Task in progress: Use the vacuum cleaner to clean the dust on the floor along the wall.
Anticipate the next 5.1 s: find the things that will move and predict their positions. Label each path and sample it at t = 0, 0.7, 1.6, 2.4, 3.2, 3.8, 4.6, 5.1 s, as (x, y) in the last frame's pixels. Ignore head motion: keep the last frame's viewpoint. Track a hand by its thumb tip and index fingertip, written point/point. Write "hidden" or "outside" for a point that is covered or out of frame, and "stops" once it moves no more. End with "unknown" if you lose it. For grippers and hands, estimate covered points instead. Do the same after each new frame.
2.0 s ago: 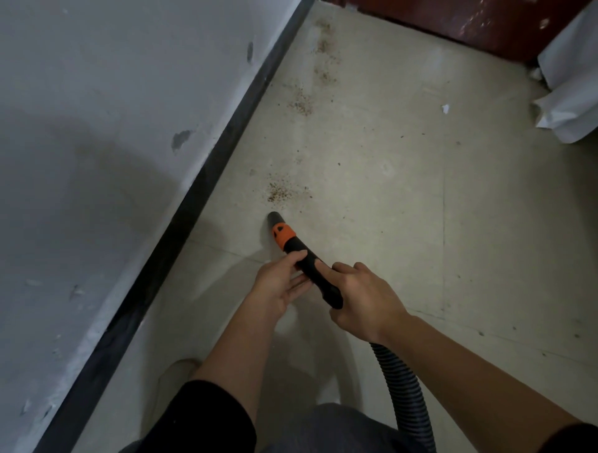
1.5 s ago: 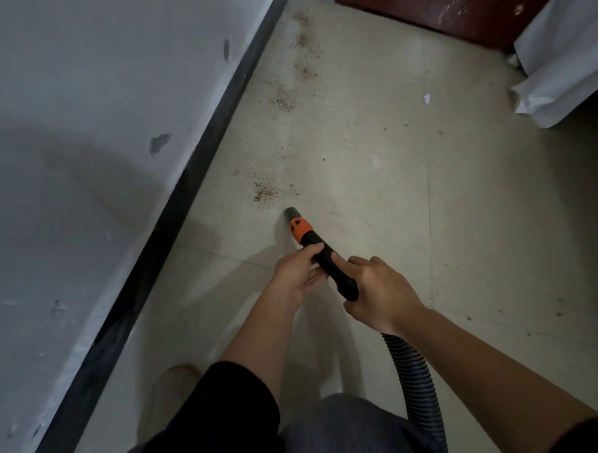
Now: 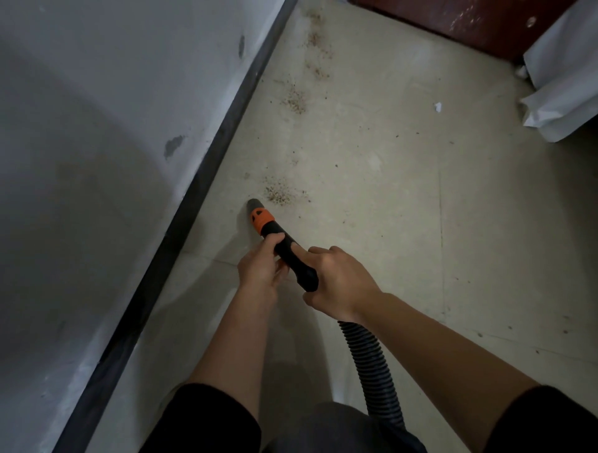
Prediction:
vacuum hose with black and orange nozzle handle: (293, 258) (311, 257) (347, 248) (307, 246) (321, 239) (376, 265) (394, 280) (345, 277)
left hand: (283, 235)/(282, 239) (303, 234)/(300, 240) (339, 225)/(336, 233) (297, 222)/(296, 227) (312, 216)/(310, 221) (368, 239)/(362, 247) (386, 253)/(379, 259) (332, 250)/(332, 258)
right hand: (304, 280)/(286, 234) (324, 278)/(305, 231) (359, 270)/(344, 229) (318, 266)/(300, 220) (333, 261)/(317, 216) (386, 291)/(375, 240) (402, 307)/(394, 254) (357, 304)/(339, 254)

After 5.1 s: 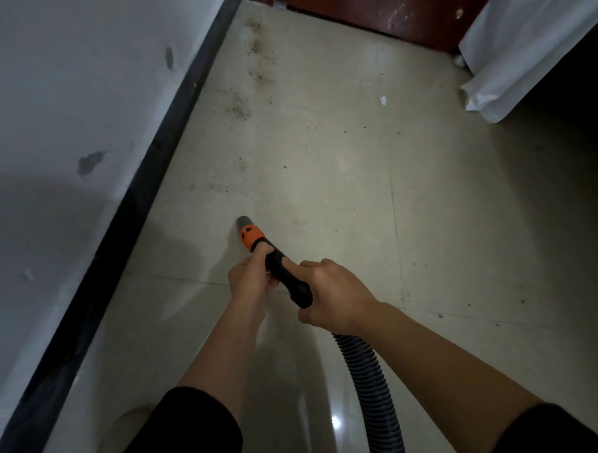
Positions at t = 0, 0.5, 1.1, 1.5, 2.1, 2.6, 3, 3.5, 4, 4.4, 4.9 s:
vacuum hose with black and orange nozzle handle: (286, 276) (286, 258) (328, 185) (344, 170) (351, 196) (306, 186) (292, 186) (273, 187) (255, 187) (255, 194) (265, 189)
left hand: (272, 250)/(273, 258) (272, 232)/(274, 241) (315, 167)/(311, 180) (330, 158)/(326, 174) (337, 181)/(335, 195) (290, 175)/(291, 184) (276, 174)/(277, 185) (254, 175)/(257, 186) (236, 176)/(238, 183) (236, 184)/(240, 192) (247, 178)/(251, 188)
right hand: (298, 301)/(276, 253) (300, 283)/(279, 238) (344, 203)/(317, 168) (369, 179)/(332, 151) (376, 206)/(341, 181) (327, 194)/(294, 169) (311, 193)/(276, 169) (290, 193)/(256, 168) (274, 193)/(238, 169) (277, 199)/(236, 178) (284, 194)/(246, 169)

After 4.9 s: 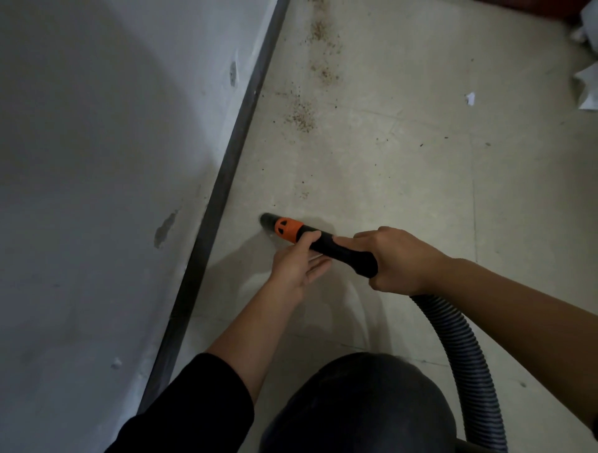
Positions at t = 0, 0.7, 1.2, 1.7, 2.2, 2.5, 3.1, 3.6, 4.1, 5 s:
vacuum hose with black and orange nozzle handle: (342, 253) (383, 237) (364, 233) (344, 241) (324, 243) (315, 237) (302, 231) (295, 250) (299, 227) (320, 220)
left hand: (320, 235)/(322, 242) (368, 215)/(364, 223) (347, 212)/(346, 221) (324, 220)/(326, 228) (305, 224)/(309, 230) (297, 218)/(300, 225) (284, 213)/(288, 219) (272, 234)/(278, 239) (282, 208)/(286, 216) (305, 197)/(309, 206)
right hand: (367, 268)/(324, 232) (405, 258)/(370, 215) (384, 254)/(350, 210) (364, 259)/(330, 218) (346, 259)/(308, 220) (337, 252)/(301, 214) (324, 244)/(287, 208) (318, 259)/(274, 228) (319, 238)/(284, 204) (337, 233)/(311, 199)

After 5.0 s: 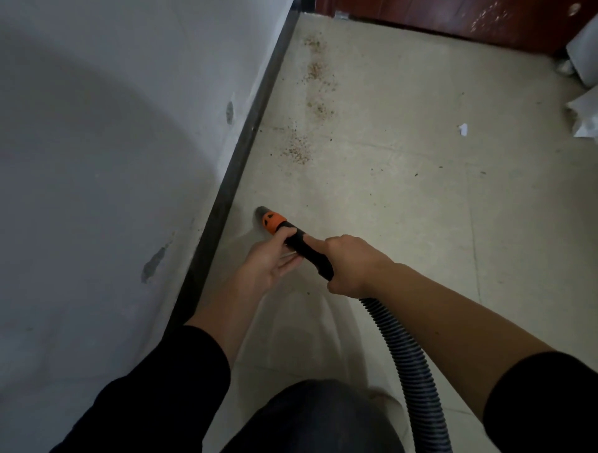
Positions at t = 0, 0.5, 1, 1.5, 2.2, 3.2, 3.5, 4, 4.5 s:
vacuum hose with black and orange nozzle handle: (310, 253) (349, 265) (354, 255) (332, 248) (367, 247) (401, 265) (386, 240) (394, 214) (402, 192)
left hand: (295, 230)/(300, 239) (335, 240)/(336, 249) (343, 230)/(344, 240) (320, 224)/(323, 231) (356, 221)/(356, 230) (389, 239)/(390, 250) (375, 218)/(374, 229) (382, 193)/(379, 204) (392, 174)/(388, 184)
right hand: (328, 267)/(302, 232) (366, 285)/(337, 239) (367, 277)/(345, 231) (347, 266)/(325, 228) (379, 266)/(363, 224) (415, 292)/(396, 240) (402, 264)/(381, 217) (410, 233)/(388, 192) (418, 208)/(396, 168)

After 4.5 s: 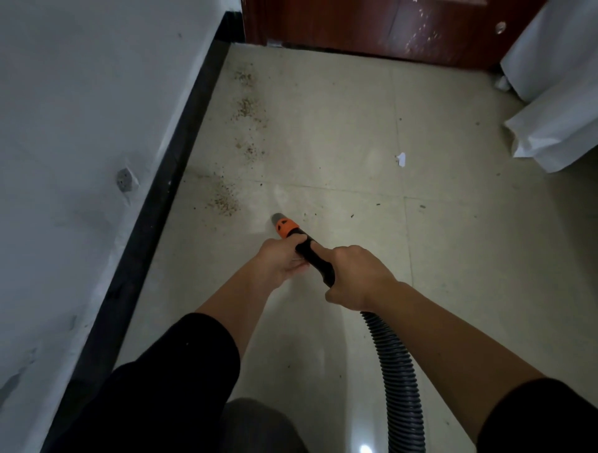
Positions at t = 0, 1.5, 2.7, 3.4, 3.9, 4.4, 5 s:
vacuum hose with black and orange nozzle handle: (316, 260) (329, 282) (356, 304) (303, 272) (261, 266) (248, 282) (250, 269)
left hand: (306, 238)/(306, 247) (321, 258)/(317, 267) (345, 281)/(339, 288) (294, 248)/(293, 256) (250, 243)/(250, 252) (232, 262)/(239, 269) (237, 250)/(241, 258)
right hand: (328, 282)/(305, 236) (341, 313)/(319, 256) (371, 338)/(344, 284) (312, 301)/(291, 246) (274, 289)/(246, 240) (262, 306)/(228, 260) (266, 289)/(234, 246)

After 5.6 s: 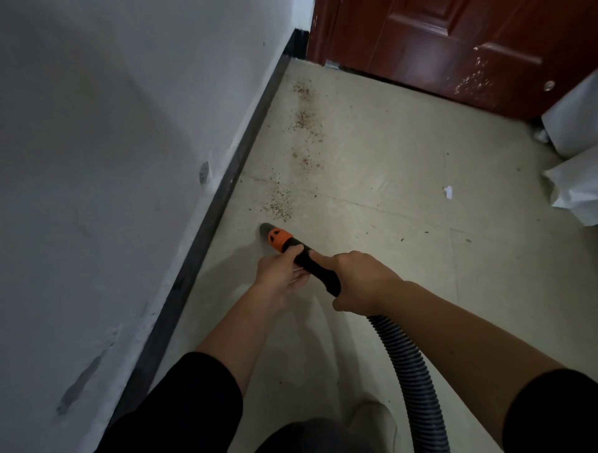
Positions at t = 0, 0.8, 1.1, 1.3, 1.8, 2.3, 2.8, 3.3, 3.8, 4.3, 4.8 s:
vacuum hose with black and orange nozzle handle: (314, 267) (287, 281) (281, 293) (276, 293) (273, 274) (292, 255) (323, 262) (340, 255) (332, 250) (321, 257) (312, 254)
left hand: (302, 247)/(304, 257) (270, 263)/(273, 270) (261, 273)/(266, 279) (255, 273)/(263, 279) (257, 253)/(262, 258) (280, 232)/(280, 241) (311, 240)/(312, 248) (331, 232)/(329, 241) (323, 228)/(320, 237) (308, 235)/(309, 244) (301, 232)/(301, 240)
right hand: (334, 288)/(303, 244) (308, 301)/(270, 256) (302, 310)/(261, 266) (297, 311)/(255, 267) (291, 293)/(257, 248) (306, 277)/(280, 230) (336, 286)/(313, 235) (353, 278)/(333, 229) (343, 272)/(324, 224) (333, 276)/(309, 231) (328, 276)/(305, 233)

